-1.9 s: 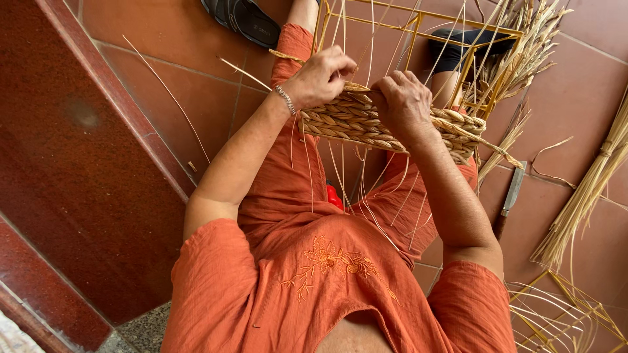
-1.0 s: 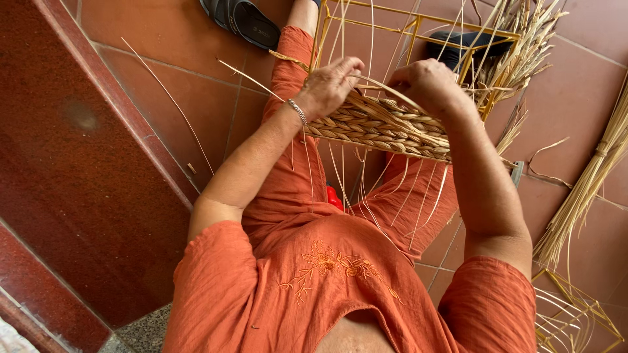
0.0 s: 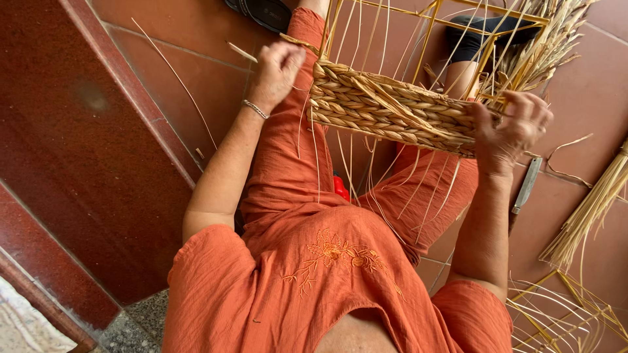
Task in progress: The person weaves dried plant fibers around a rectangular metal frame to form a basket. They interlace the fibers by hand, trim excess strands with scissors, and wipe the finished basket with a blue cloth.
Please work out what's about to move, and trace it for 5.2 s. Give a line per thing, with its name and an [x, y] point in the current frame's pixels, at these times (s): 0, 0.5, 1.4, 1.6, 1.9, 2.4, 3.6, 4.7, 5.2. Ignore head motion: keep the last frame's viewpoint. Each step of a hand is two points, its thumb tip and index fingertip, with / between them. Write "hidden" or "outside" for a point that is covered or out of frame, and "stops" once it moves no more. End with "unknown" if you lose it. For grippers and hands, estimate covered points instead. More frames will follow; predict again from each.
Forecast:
yellow metal basket frame with woven fiber panel: [407, 88] [398, 101] [517, 26] [550, 70] [513, 100] [415, 133] [363, 143] [365, 144] [361, 138]
black scissors: hidden hidden hidden hidden [436, 279] [436, 279] [386, 241] [413, 262] [400, 247]
left hand: [305, 50]/[301, 55] [312, 50]/[314, 66] [484, 89]/[496, 66] [490, 167]/[513, 159] [403, 249]/[415, 242] [308, 96]/[316, 86] [274, 141]/[279, 128] [400, 181]/[404, 178] [413, 196]/[411, 195]
right hand: [472, 99]/[502, 99] [493, 121]/[471, 130] [512, 154]/[560, 82] [554, 142]/[546, 97] [558, 164]/[547, 117] [504, 180]/[484, 144] [371, 242]/[381, 247] [411, 270]/[434, 250] [400, 260]/[431, 244]

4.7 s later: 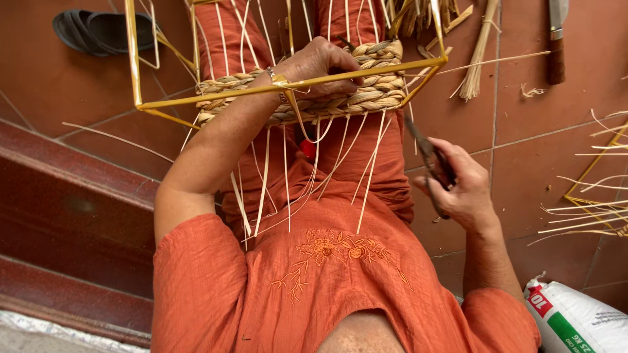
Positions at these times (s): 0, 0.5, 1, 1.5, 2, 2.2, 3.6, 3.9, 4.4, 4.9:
black scissors: [432, 162] [412, 152] [392, 128] [403, 138] [392, 140] [388, 137] [384, 122] [368, 118] [366, 118] [363, 118]
left hand: [357, 86]/[359, 80] [391, 90]/[388, 89] [383, 87]/[377, 83] [354, 44]/[355, 45] [350, 100]/[349, 95] [346, 99]/[348, 93] [355, 68]/[347, 55] [357, 64]/[349, 61] [355, 68]/[350, 67] [352, 66]/[349, 65]
right hand: [417, 179]/[435, 141] [407, 171]/[431, 135] [387, 150]/[407, 116] [398, 152]/[412, 115] [389, 158]/[395, 119] [385, 153]/[389, 115] [417, 111]/[359, 120] [402, 107]/[344, 117] [408, 112]/[342, 112] [393, 104]/[338, 117]

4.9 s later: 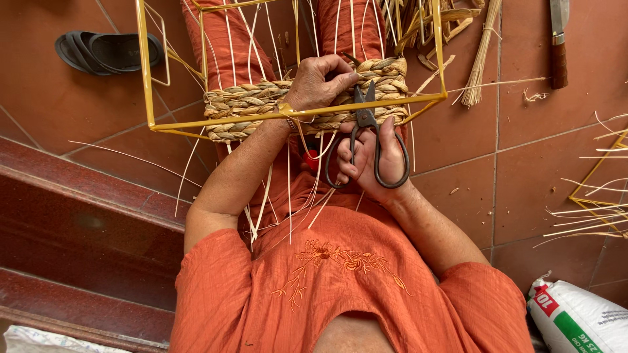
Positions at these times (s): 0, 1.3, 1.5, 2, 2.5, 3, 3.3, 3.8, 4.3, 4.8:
yellow metal basket frame with woven fiber panel: [299, 80] [299, 83] [299, 77] [299, 80] [299, 79] [299, 77] [303, 77] [308, 73] stops
black scissors: [367, 127] [360, 125] [359, 123] [365, 109] [365, 106] [365, 104] [373, 102] [358, 110] stops
left hand: [356, 77]/[352, 76] [344, 73]/[340, 78] [330, 51]/[325, 42] [354, 55]/[351, 59] [356, 58]/[351, 62] [343, 44]/[341, 53] [266, 43]/[264, 31] [304, 80]/[305, 82] [312, 78]/[309, 80] [318, 78]/[311, 78]
right hand: [397, 115]/[342, 129] [381, 116]/[340, 130] [385, 117]/[339, 126] [390, 93]/[341, 111] [389, 87]/[347, 107] [389, 86]/[344, 106] [386, 97]/[348, 100] [355, 133]/[356, 93] [355, 134]/[350, 94] [350, 137]/[345, 89]

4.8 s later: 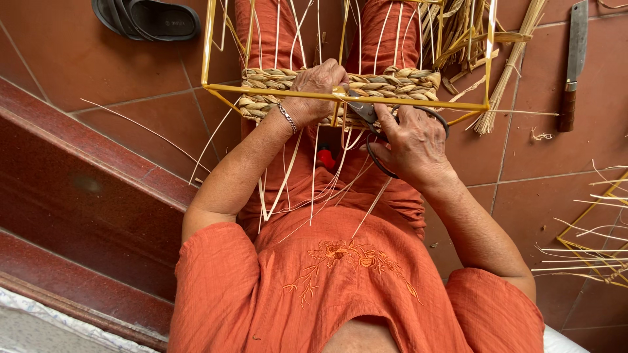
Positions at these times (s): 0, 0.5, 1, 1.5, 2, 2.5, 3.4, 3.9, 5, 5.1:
yellow metal basket frame with woven fiber panel: [343, 76] [343, 78] [343, 80] [345, 67] [346, 67] [346, 65] [355, 59] [349, 63] stops
black scissors: [381, 123] [372, 121] [388, 125] [365, 107] [364, 111] [383, 90] [369, 79] [377, 75] [352, 82] [352, 81]
left hand: [347, 87]/[340, 86] [346, 85]/[339, 87] [291, 69]/[290, 64] [323, 84]/[321, 81] [328, 82]/[323, 82] [312, 36]/[316, 32] [347, 48]/[341, 48] [304, 34]/[306, 29] [318, 64]/[314, 66] [318, 65]/[313, 67]
right hand: [371, 148]/[377, 101] [361, 147]/[374, 104] [371, 137]/[387, 102] [369, 130]/[370, 98] [363, 128]/[364, 93] [371, 109]/[380, 68] [368, 97]/[367, 64] [368, 89]/[374, 56] [361, 109]/[350, 73] [360, 104]/[344, 70]

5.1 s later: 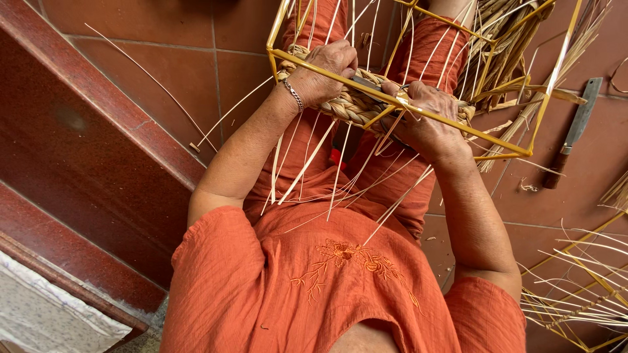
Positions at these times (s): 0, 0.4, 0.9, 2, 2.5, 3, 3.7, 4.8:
yellow metal basket frame with woven fiber panel: [388, 76] [387, 76] [386, 78] [386, 77] [387, 76] [380, 91] stops
black scissors: [385, 96] [397, 99] [386, 78] [363, 85] [359, 82] [400, 69] [438, 163] [415, 198]
left hand: [353, 70]/[348, 71] [348, 55]/[345, 60] [261, 103]/[261, 93] [332, 54]/[326, 55] [329, 53]/[326, 57] [268, 32]/[268, 36] [224, 62]/[224, 66] [476, 97]/[455, 77]
right hand: [385, 119]/[381, 83] [394, 112]/[395, 88] [390, 89]/[384, 57] [368, 105]/[369, 68] [349, 109]/[358, 60] [399, 76]/[399, 51] [422, 161]/[440, 133] [404, 197]/[420, 191]

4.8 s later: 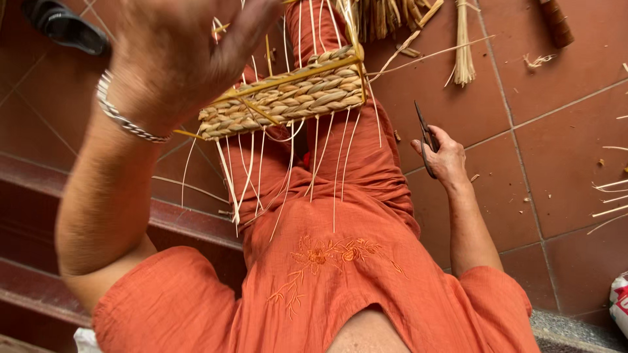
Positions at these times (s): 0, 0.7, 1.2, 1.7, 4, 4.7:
yellow metal basket frame with woven fiber panel: [280, 78] [280, 78] [280, 78] [296, 78] outside outside
black scissors: [427, 137] [416, 133] [425, 155] [334, 110] [426, 53] outside
left hand: [255, 24]/[244, 23] [380, 57]/[355, 60] [274, 55]/[278, 52] [312, 64]/[310, 61] outside [8, 97]/[8, 66]
right hand: [413, 143]/[430, 128] [409, 146]/[424, 126] [416, 161]/[415, 132] [339, 137]/[343, 95] [418, 47]/[410, 33] outside

